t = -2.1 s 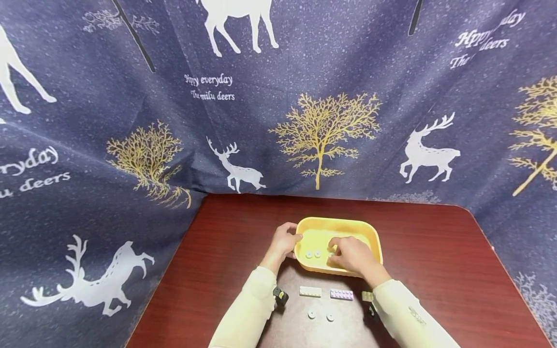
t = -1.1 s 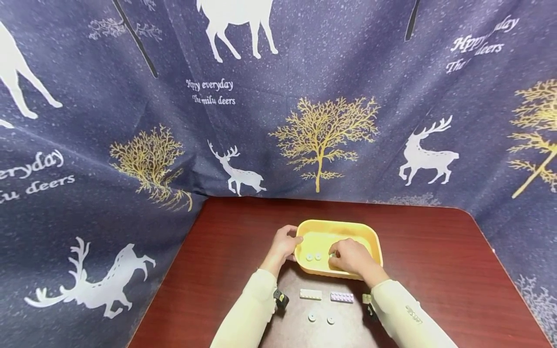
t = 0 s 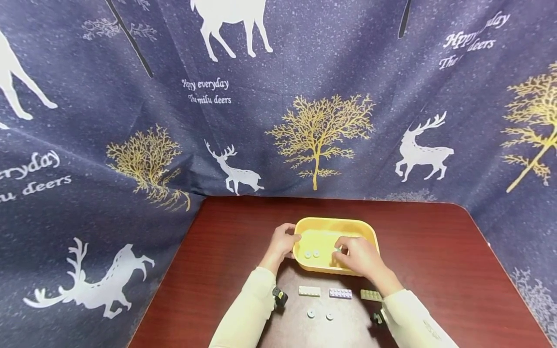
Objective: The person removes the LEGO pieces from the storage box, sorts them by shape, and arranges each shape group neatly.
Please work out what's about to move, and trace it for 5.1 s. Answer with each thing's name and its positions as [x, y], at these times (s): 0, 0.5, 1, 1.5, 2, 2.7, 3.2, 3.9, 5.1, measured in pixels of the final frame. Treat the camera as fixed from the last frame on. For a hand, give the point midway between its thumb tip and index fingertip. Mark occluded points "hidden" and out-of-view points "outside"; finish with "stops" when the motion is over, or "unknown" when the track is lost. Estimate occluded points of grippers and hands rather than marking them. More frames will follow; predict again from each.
small round light-green LEGO piece: [339, 250] [341, 256] [343, 265] [346, 277] [347, 288] [348, 302] [347, 309] [348, 312] hidden
right hand: [335, 253] [337, 261] [339, 269] [343, 282] [344, 292] [344, 306] [342, 314] [343, 316] [342, 311]

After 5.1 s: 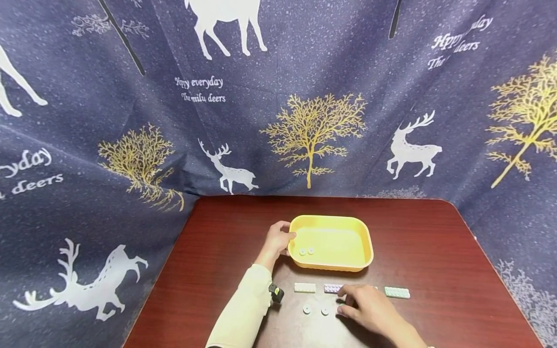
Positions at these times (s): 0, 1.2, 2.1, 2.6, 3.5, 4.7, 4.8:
right hand: [337, 306] [328, 263] [318, 253] [315, 250] stops

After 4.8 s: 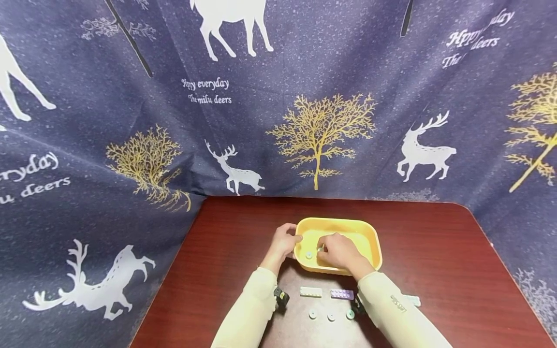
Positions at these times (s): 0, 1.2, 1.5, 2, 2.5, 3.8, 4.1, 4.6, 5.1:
small round light-green LEGO piece: [319, 250] [332, 249] [334, 250] [340, 253] [344, 259] [361, 286] [364, 293] [366, 302] [369, 310]
right hand: [318, 253] [329, 252] [331, 254] [336, 256] [340, 261] [358, 288] [359, 294] [361, 305] [365, 313]

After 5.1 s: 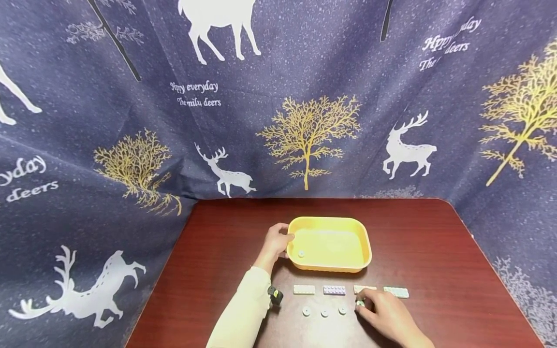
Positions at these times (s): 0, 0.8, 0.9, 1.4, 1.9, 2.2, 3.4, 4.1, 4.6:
right hand: [356, 307] [357, 312] [357, 313] [356, 311] [354, 299] [352, 288] [319, 255] [305, 251] [300, 251]

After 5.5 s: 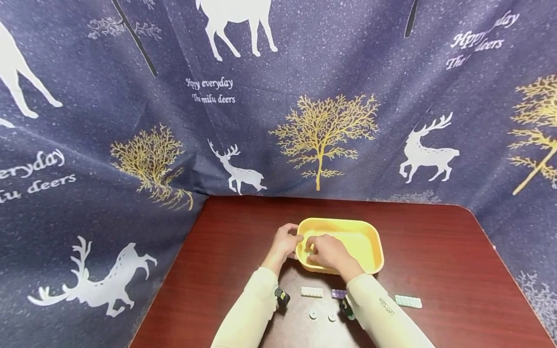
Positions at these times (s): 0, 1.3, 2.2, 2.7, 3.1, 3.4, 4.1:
small round light-green LEGO piece: [310, 250] [320, 252] [338, 252] [350, 253] [358, 256] [364, 261] [379, 279]
right hand: [307, 256] [319, 256] [335, 256] [344, 258] [355, 261] [360, 265] [377, 283]

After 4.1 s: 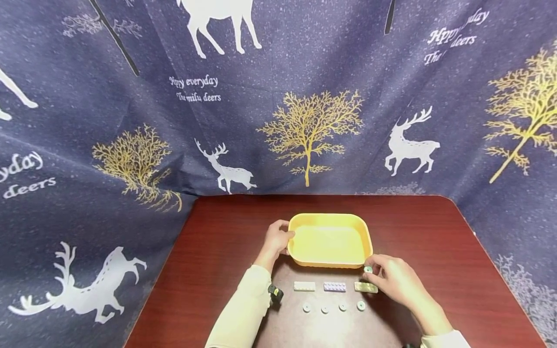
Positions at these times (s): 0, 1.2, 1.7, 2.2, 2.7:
small round light-green LEGO piece: [368, 270] [380, 298] [381, 303] stops
right hand: [366, 273] [378, 304] [378, 309] [377, 309] [379, 302]

